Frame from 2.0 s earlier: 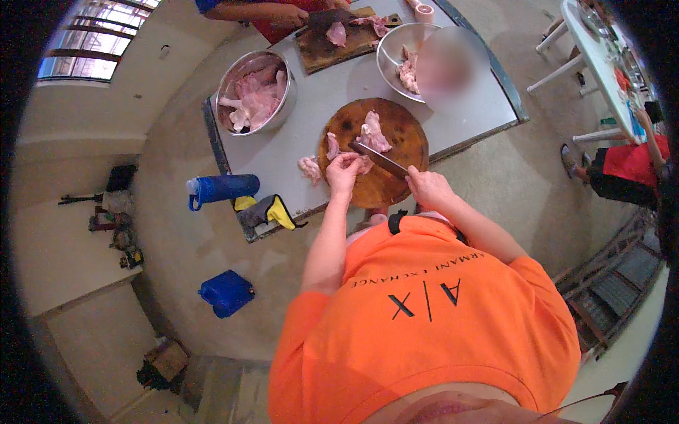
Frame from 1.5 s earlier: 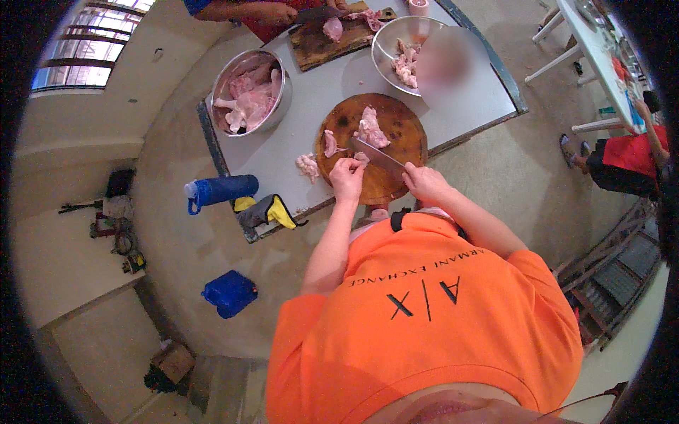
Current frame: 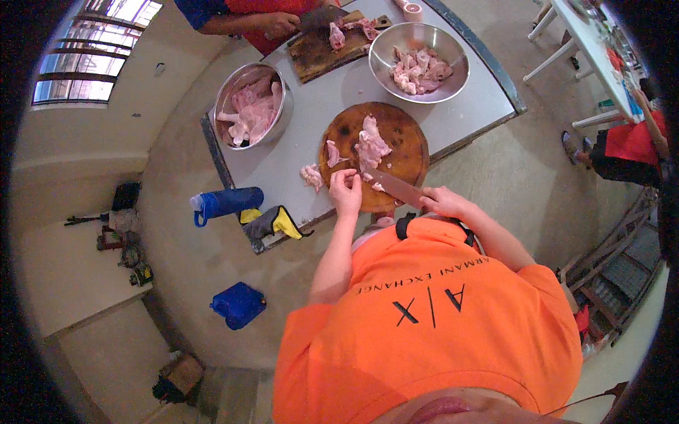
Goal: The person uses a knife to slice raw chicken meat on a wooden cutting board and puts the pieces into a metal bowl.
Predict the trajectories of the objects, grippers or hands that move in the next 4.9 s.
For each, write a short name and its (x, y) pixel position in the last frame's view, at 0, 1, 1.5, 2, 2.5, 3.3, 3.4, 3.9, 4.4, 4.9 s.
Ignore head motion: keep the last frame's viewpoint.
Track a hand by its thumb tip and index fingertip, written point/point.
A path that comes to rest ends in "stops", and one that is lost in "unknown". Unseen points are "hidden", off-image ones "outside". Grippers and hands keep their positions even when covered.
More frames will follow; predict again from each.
large kitchen knife: (403, 190) (404, 196) (404, 190) (404, 180) (404, 185) (418, 173) (435, 169) (463, 178) (438, 167) (427, 167)
large raw chicken meat piece: (370, 145) (373, 145) (371, 148) (368, 146) (371, 151) (371, 151) (373, 148) (383, 131) (339, 131) (345, 144)
small chicken fat trimming: hidden hidden (368, 188) (365, 182) (365, 189) (390, 62) (404, 71) hidden hidden hidden
left hand: (365, 176)/(358, 171) (373, 194)/(377, 183) (365, 196)/(365, 190) (367, 187)/(362, 182) (367, 189)/(364, 186) (392, 82)/(388, 69) (407, 97)/(403, 80) (388, 154)/(384, 137) (336, 143)/(325, 127) (327, 154)/(341, 143)
right hand: (423, 199)/(423, 199) (424, 208)/(429, 214) (428, 201)/(427, 202) (432, 192)/(431, 191) (430, 194)/(434, 190) (443, 191)/(448, 188) (455, 190)/(458, 189) (473, 201)/(476, 204) (450, 191)/(456, 194) (440, 191)/(446, 192)

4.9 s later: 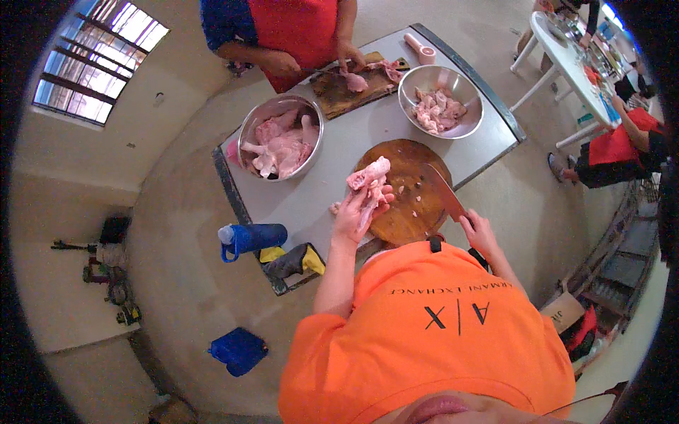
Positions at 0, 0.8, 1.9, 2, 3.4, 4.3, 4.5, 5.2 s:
large kitchen knife: (449, 198) (456, 201) (448, 192) (446, 192) (412, 168) (433, 181) (443, 188) (436, 193)
large raw chicken meat piece: (370, 181) (387, 190) (392, 194) (388, 194) (388, 206) (405, 204) (401, 204) (384, 183)
left hand: (364, 188)/(375, 178) (400, 189)/(400, 174) (413, 198)/(406, 182) (407, 198)/(401, 183) (388, 184)/(397, 186) (407, 189)/(397, 180) (406, 189)/(400, 180) (387, 189)/(379, 184)
right hand: (462, 218)/(466, 219) (470, 222)/(474, 223) (469, 217)/(470, 217) (467, 218)/(469, 217) (437, 188)/(442, 188) (452, 204)/(458, 204) (462, 209)/(466, 210) (459, 212)/(464, 209)

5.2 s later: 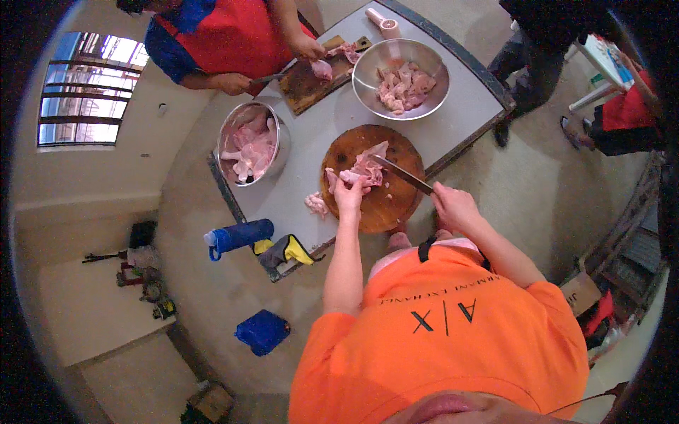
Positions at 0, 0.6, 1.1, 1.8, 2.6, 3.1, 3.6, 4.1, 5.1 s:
large kitchen knife: (407, 177) (391, 184) (392, 184) (385, 188) (379, 187) (364, 172) (386, 191) (384, 185) (382, 196)
large raw chicken meat piece: (367, 166) (374, 168) (378, 167) (377, 173) (372, 173) (375, 173) (376, 177) (377, 175) (372, 179)
bony raw chicken leg piece: hidden (352, 181) (357, 175) (353, 180) (347, 186) (350, 185) (353, 184) (361, 201) (353, 193)
left hand: (360, 176)/(354, 171) (364, 184)/(336, 170) (369, 180)/(355, 173) (365, 184)/(343, 172) (355, 187)/(337, 178) (357, 190)/(343, 181) (358, 188)/(336, 174) (353, 197)/(342, 197) (366, 196)/(360, 194)
right hand: (435, 196)/(440, 193) (423, 199)/(423, 195) (419, 202)/(421, 196) (413, 209)/(413, 204) (411, 207)/(410, 197) (405, 201)/(404, 191) (417, 212)/(416, 204) (417, 205)/(415, 197) (415, 213)/(414, 206)

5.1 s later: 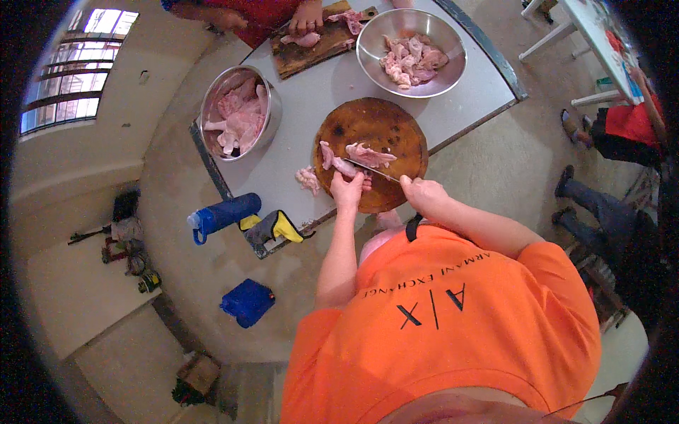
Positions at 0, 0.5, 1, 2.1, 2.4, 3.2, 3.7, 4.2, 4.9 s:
large kitchen knife: (379, 174) (383, 157) (386, 156) (385, 177) (399, 167) (362, 139) (392, 132) (412, 144) (412, 152)
large raw chicken meat piece: (370, 156) (380, 148) (380, 148) (360, 177) stops
bony raw chicken leg piece: (347, 167) (350, 181) (308, 188) (334, 135) stops
left hand: (361, 172)/(354, 170) (359, 176)/(353, 175) (322, 183)/(315, 182) (334, 130)/(324, 128) (344, 120)/(337, 124) (334, 132)/(330, 129) (340, 132)/(332, 129) (334, 143)/(323, 137) (354, 167)/(346, 167)
right hand: (412, 194)/(411, 186) (417, 180)/(416, 172) (418, 176)/(417, 169) (413, 202)/(417, 195) (419, 195)/(425, 192) (390, 164)/(391, 158) (414, 163)/(420, 157) (432, 175)/(437, 173) (433, 180)/(438, 177)

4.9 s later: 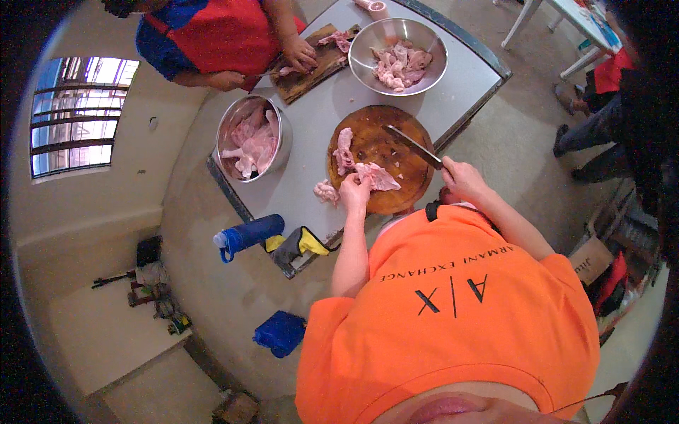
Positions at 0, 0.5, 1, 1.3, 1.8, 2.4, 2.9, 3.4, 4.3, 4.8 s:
large kitchen knife: (419, 149) (414, 166) (406, 153) (405, 145) (408, 150) (415, 162) (414, 164) (411, 162) (410, 165) (414, 167)
large raw chicken meat piece: (377, 177) (383, 165) (386, 158) (379, 157) (378, 158) (386, 157) stops
left hand: (369, 175)/(362, 177) (374, 168)/(372, 163) (376, 160)/(372, 156) (372, 160)/(361, 155) (373, 159)/(367, 155) (383, 169)/(372, 165) (384, 166)/(373, 165) (385, 167)/(373, 166) (380, 172)/(376, 171) (382, 174)/(375, 168)

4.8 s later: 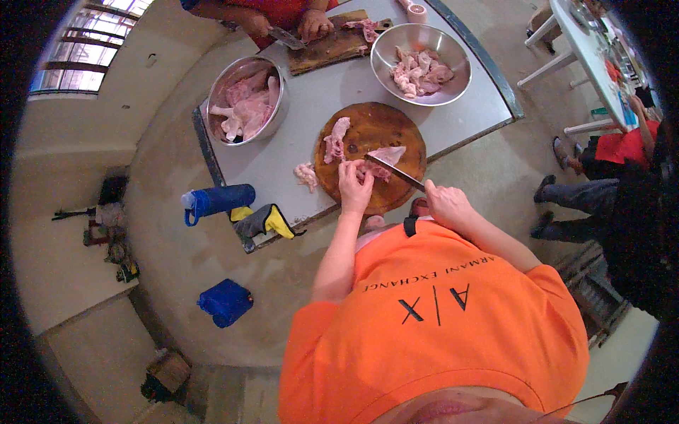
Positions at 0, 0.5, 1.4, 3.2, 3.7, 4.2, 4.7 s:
large kitchen knife: (401, 175) (404, 176) (399, 176) (401, 176) (395, 183) (388, 189) (380, 187)
left hand: (367, 172)/(362, 165) (373, 169)/(368, 164) (372, 169)/(368, 165) (364, 170)/(359, 161) (358, 171)/(357, 167) (349, 175)/(348, 172) (355, 178)/(352, 175)
right hand: (430, 198)/(433, 193) (431, 195)/(434, 192) (423, 196)/(428, 192) (425, 197)/(430, 193) (422, 203)/(425, 199) (413, 205)/(411, 208) (401, 203)/(402, 206)

